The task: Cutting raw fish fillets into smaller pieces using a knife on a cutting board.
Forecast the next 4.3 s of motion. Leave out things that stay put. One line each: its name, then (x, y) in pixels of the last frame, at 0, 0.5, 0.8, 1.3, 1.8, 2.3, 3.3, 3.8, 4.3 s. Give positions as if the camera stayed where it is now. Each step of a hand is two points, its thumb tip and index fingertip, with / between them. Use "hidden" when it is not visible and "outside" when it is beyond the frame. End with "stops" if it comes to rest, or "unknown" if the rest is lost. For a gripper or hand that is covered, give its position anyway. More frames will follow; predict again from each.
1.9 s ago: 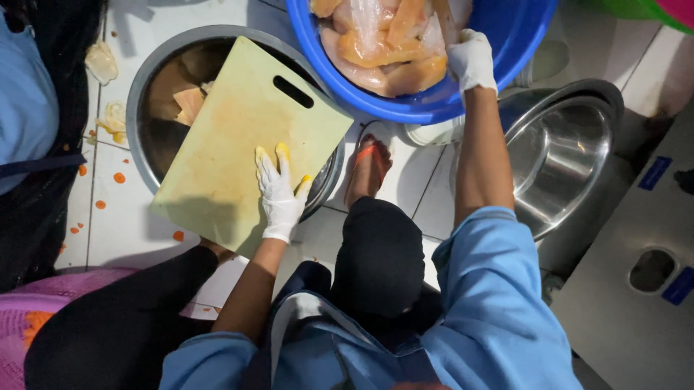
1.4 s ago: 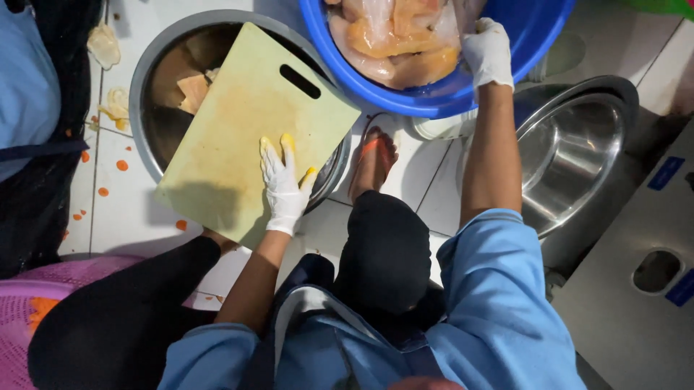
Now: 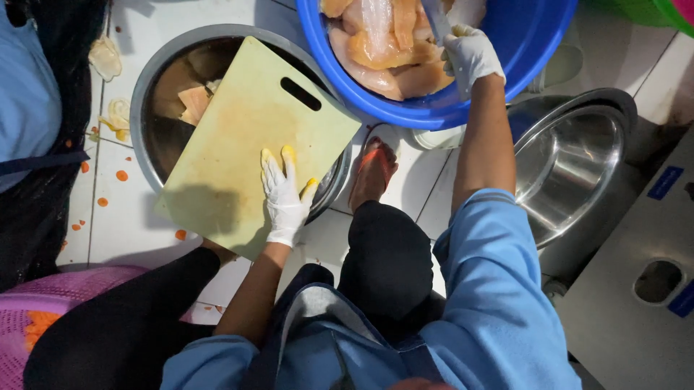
kitchen knife: (438, 24) (427, 14) (426, 6) (329, 110) (315, 154) (304, 152) (290, 142) (283, 148) (287, 148)
raw fish fillet: (404, 19) (404, 19) (348, 56) (280, 99) (265, 112) (258, 117) (253, 138) stops
left hand: (315, 185)/(284, 152) (316, 187)/(285, 154) (317, 185)/(288, 153) (257, 151)/(265, 142) (241, 161)/(245, 155) (269, 164)/(239, 146) (275, 178)/(223, 188) (230, 183)/(219, 188) (211, 196)/(215, 190)
right hand: (450, 40)/(443, 29) (437, 23)/(433, 28) (436, 14)/(432, 21) (360, 122)/(362, 127) (332, 165)/(335, 167) (324, 163)/(321, 167) (320, 160)/(304, 143) (320, 170)/(294, 149) (321, 169)/(298, 149)

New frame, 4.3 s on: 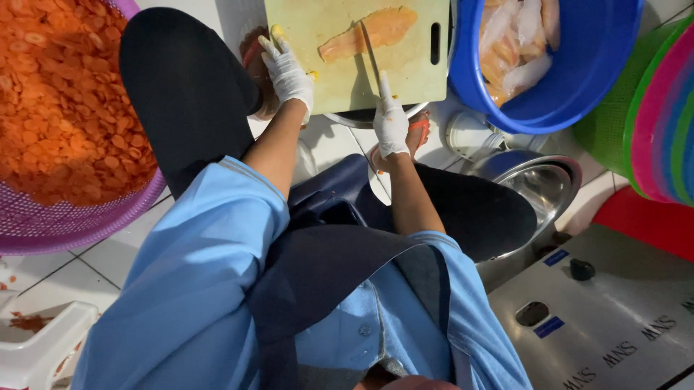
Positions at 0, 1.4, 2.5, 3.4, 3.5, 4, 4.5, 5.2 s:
kitchen knife: (374, 65) (373, 65) (369, 60) (393, 63) (394, 59) (389, 49) (387, 50) (383, 56)
left hand: (276, 37)/(265, 37) (328, 82)/(323, 64) (336, 88)/(337, 67) (338, 85)/(336, 66) (338, 86)/(335, 66) (333, 91)/(335, 69) stops
right hand: (380, 105)/(383, 74) (381, 103)/(382, 71) (378, 99)/(379, 68) (397, 109)/(400, 78) (399, 104)/(400, 71) (396, 96)/(397, 59) (394, 95)/(396, 61) (390, 101)/(393, 66)

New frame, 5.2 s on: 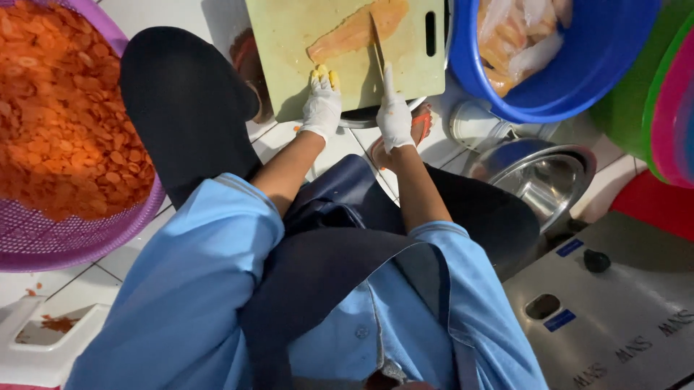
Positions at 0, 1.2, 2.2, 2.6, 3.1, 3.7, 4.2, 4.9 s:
kitchen knife: (381, 56) (365, 93) (363, 79) (363, 64) (359, 62) (359, 63) (361, 76) (363, 75)
raw fish fillet: (359, 29) (370, 23) (378, 18) (377, 21) (378, 23) (378, 30) (381, 39) (382, 41)
left hand: (331, 94)/(332, 73) (328, 52)/(328, 23) (337, 16)/(334, 21) (333, 27)/(333, 25) (334, 25)/(330, 38) (329, 41)/(329, 46) (329, 37)/(330, 46) (330, 37)/(328, 39)
right hand: (390, 101)/(390, 67) (371, 122)/(374, 96) (368, 111)/(374, 84) (367, 108)/(375, 75) (362, 104)/(370, 71) (364, 109)/(370, 71) (364, 124)/(369, 86) (368, 122)/(371, 84)

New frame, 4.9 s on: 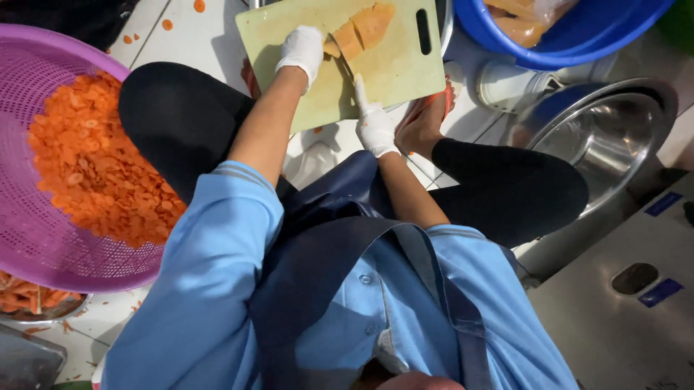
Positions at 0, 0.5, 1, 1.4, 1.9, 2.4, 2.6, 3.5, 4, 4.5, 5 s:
kitchen knife: (348, 70) (354, 66) (355, 71) (354, 69) (365, 59) (355, 79) (358, 69) (357, 49) (355, 48) (382, 65) (363, 47)
raw fish fillet: (360, 30) (365, 26) (362, 17) (362, 17) (354, 19) (351, 16) (351, 18) (359, 11) (359, 11) (356, 9) (347, 5)
small raw fish piece: (330, 47) (335, 43) (315, 36) hidden hidden hidden hidden hidden hidden hidden hidden
left hand: (312, 41)/(312, 43) (318, 41)/(318, 44) (305, 35)/(304, 27) unknown
right hand: (366, 116)/(358, 78) (369, 111)/(361, 74) (371, 116)/(367, 81) (368, 112)/(366, 79) (380, 105)/(379, 72) (370, 109)/(368, 79) (376, 107)/(373, 78) (374, 90)/(370, 59) (371, 88)/(367, 56) (388, 96)/(390, 73) (377, 84)/(375, 61)

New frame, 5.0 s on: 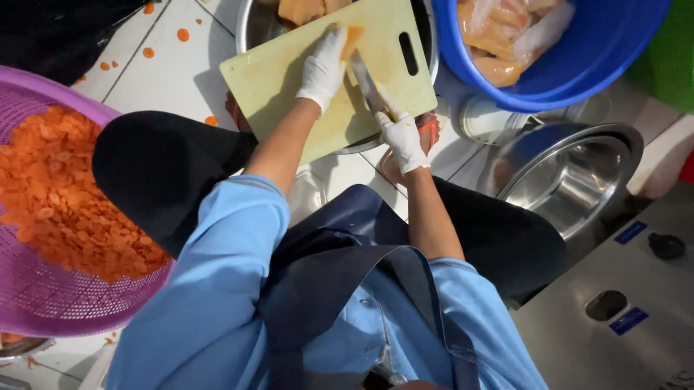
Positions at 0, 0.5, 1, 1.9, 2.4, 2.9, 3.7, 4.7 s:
kitchen knife: (367, 82) (411, 54) (444, 32) outside outside (489, 1) outside outside
raw fish fillet: (349, 41) (299, 6) (317, 3) stops
left hand: (339, 61)/(342, 27) (342, 28)/outside (362, 106)/(365, 51) stops
right hand: (380, 117)/(377, 95) (415, 101)/(422, 69) (563, 54)/(564, 44) (494, 41)/(494, 12) (491, 41)/(489, 11) (492, 45)/(491, 12) (507, 32)/(515, 1) (490, 39)/(493, 4)

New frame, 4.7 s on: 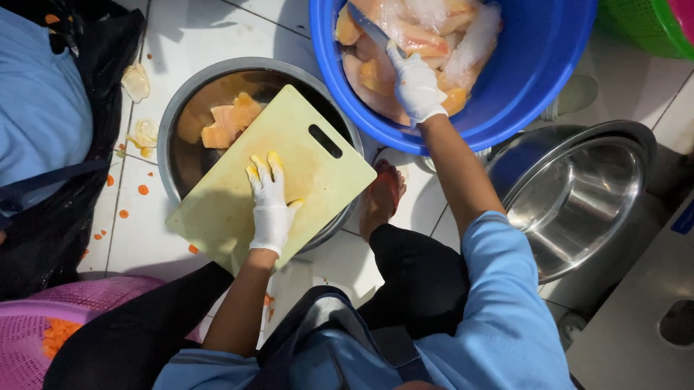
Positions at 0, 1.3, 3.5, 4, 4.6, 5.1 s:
kitchen knife: (377, 36) (436, 82) hidden hidden hidden (464, 79)
left hand: (299, 205)/(274, 159) (354, 141)/(345, 93) (368, 136)/(357, 110) stops
right hand: (403, 75)/(387, 44) (459, 94)/(460, 91) unknown

